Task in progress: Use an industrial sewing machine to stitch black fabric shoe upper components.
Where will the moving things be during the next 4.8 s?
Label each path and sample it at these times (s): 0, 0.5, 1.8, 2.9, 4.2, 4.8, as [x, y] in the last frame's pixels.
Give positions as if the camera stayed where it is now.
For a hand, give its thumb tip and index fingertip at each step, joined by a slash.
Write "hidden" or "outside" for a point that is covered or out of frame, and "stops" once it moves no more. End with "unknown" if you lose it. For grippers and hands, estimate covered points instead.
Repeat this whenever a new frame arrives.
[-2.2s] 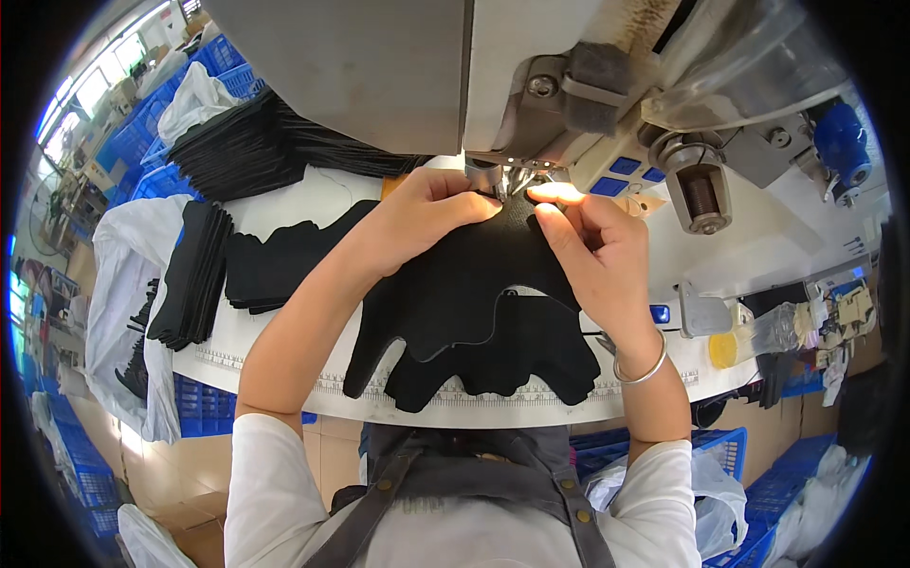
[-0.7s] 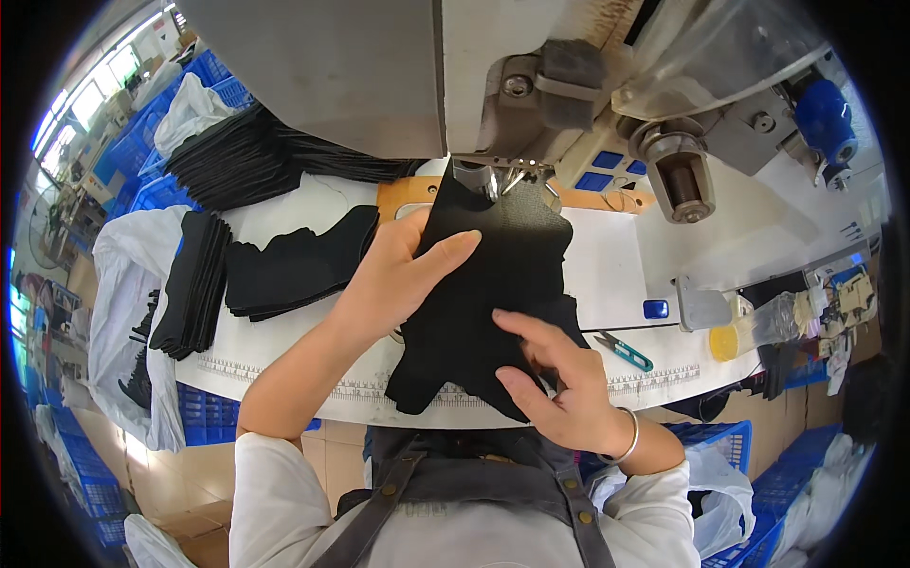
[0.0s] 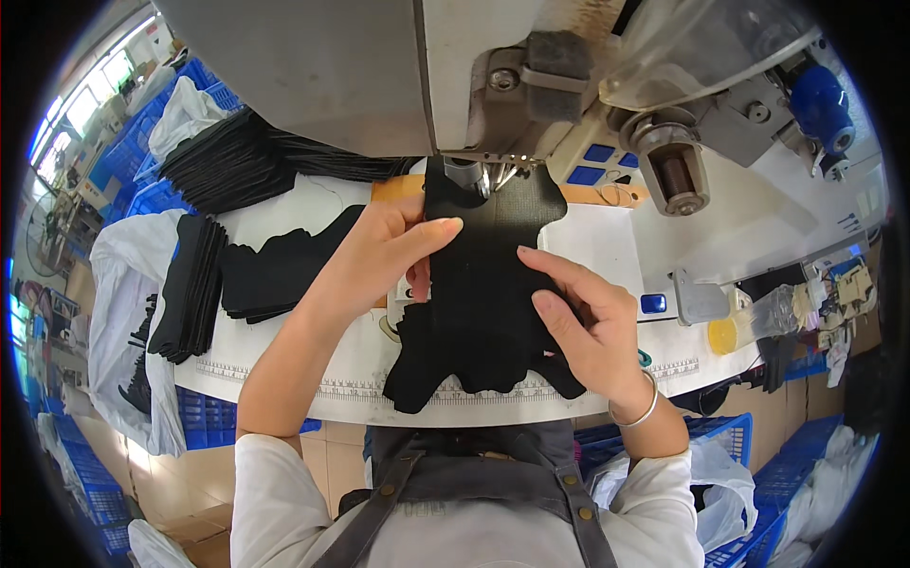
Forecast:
black fabric shoe upper: [491, 263] [514, 225] [517, 187] hidden hidden hidden
black fabric shoe upper: [488, 340] [488, 340] [488, 340] [455, 281] [440, 275] [474, 288]
left hand: [451, 226]/[456, 238] [459, 197]/[467, 212] [459, 169]/[464, 189] [477, 209]/[448, 233] [440, 244]/[448, 232] [464, 224]/[471, 230]
right hand: [540, 301]/[527, 256] [567, 224]/[552, 202] [580, 179]/[566, 182] [534, 214]/[541, 217] [547, 223]/[560, 189] [520, 350]/[529, 287]

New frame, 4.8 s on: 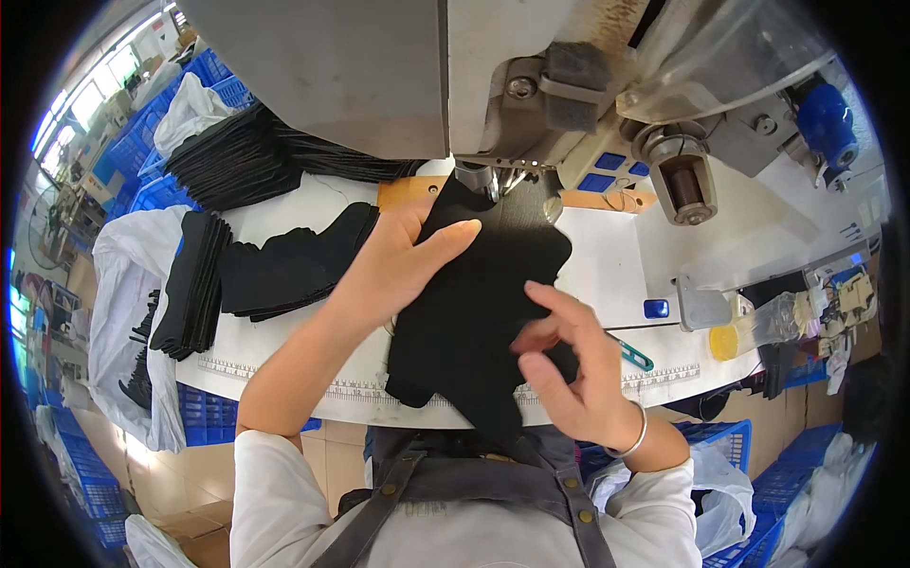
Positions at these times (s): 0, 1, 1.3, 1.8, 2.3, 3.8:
black fabric shoe upper: [481, 291] [500, 253] [516, 236] [524, 207] [525, 188] hidden
black fabric shoe upper: [492, 343] [492, 343] [492, 343] [492, 343] [492, 343] [456, 287]
left hand: [472, 227]/[478, 233] [465, 226]/[467, 240] [472, 210]/[474, 224] [471, 198]/[469, 211] [467, 176]/[470, 200] [487, 226]/[455, 242]
right hand: [526, 353]/[537, 290] [556, 292]/[545, 255] [576, 240]/[564, 220] [587, 170]/[581, 165] [571, 130]/[560, 112] [548, 243]/[543, 218]

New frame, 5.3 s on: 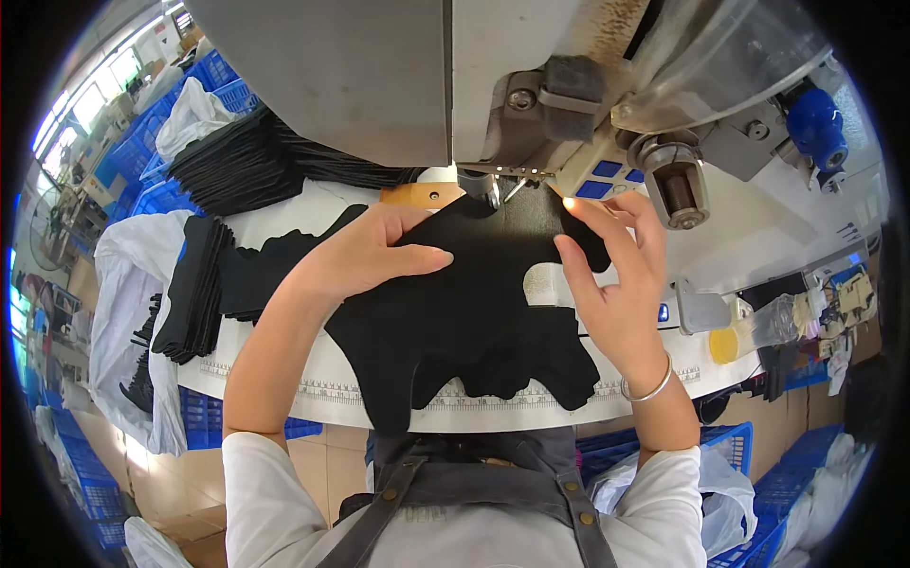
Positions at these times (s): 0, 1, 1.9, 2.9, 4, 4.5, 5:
black fabric shoe upper: [455, 287] [497, 280] [518, 246] [526, 198] hidden hidden hidden
black fabric shoe upper: [515, 361] [515, 361] [515, 361] [515, 361] [481, 352] [457, 297] [464, 286]
left hand: [446, 259]/[457, 245] [456, 289]/[449, 308] [461, 220]/[445, 244] [467, 189]/[470, 212] [336, 300]/[339, 337] [495, 226]/[464, 248] [483, 213]/[475, 237]
right hand: [568, 246]/[580, 213] [551, 360]/[552, 309] [587, 258]/[575, 235] [579, 144]/[576, 139] [557, 349]/[569, 313] [544, 244]/[558, 234] [538, 227]/[535, 217]

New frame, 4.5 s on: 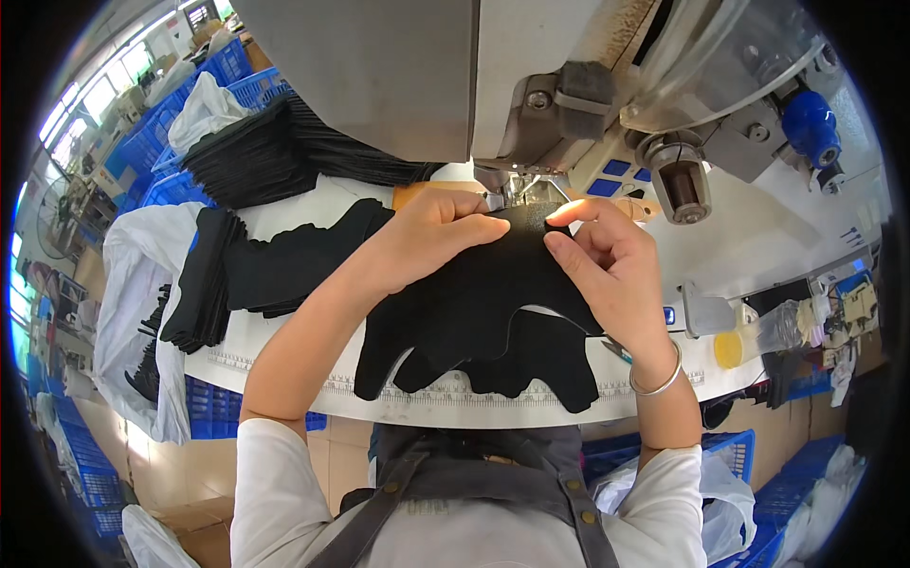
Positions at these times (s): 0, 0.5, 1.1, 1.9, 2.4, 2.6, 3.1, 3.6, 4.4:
black fabric shoe upper: [472, 287] [477, 278] [460, 274] [486, 288] [509, 274] [511, 265] [521, 247] [543, 221] [543, 193]
left hand: [508, 223]/[477, 244] [497, 210]/[488, 234] [457, 249]/[421, 245] [474, 243]/[484, 248] [470, 268]/[461, 285] [476, 254]/[466, 272] [480, 214]/[456, 238] [483, 201]/[478, 222] [477, 171]/[478, 186]
right hand: [555, 242]/[568, 232] [549, 225]/[546, 216] [553, 230]/[550, 211] [559, 340]/[569, 290] [539, 368]/[543, 306] [547, 346]/[548, 287] [561, 293]/[556, 244] [592, 212]/[576, 200] [587, 151]/[580, 152]

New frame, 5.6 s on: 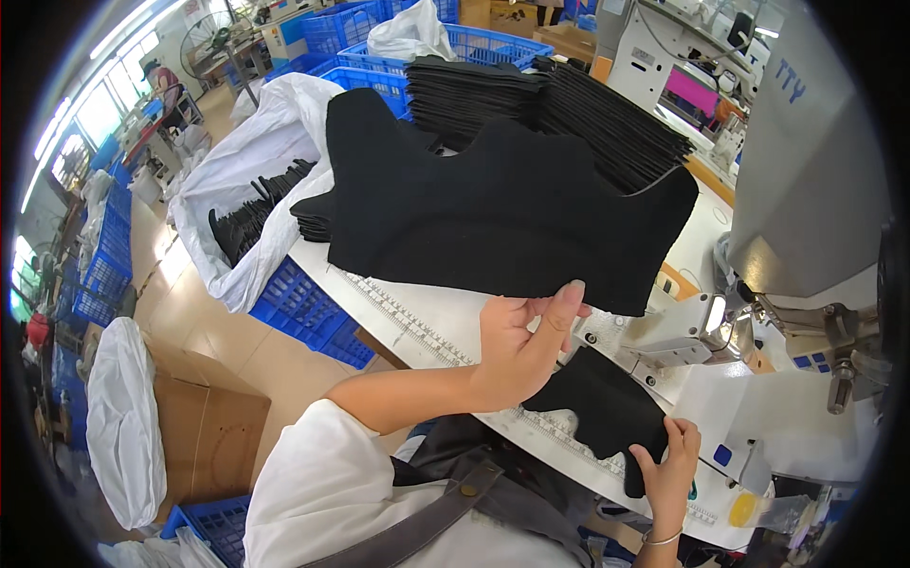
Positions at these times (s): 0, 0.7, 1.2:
black fabric shoe upper: [604, 405] [703, 409] [698, 369]
left hand: [574, 298]/[579, 298] [681, 373]/[674, 360] [706, 336]/[675, 328]
right hand: [637, 453]/[671, 420] [714, 405]/[737, 374] [730, 360]/[736, 340]

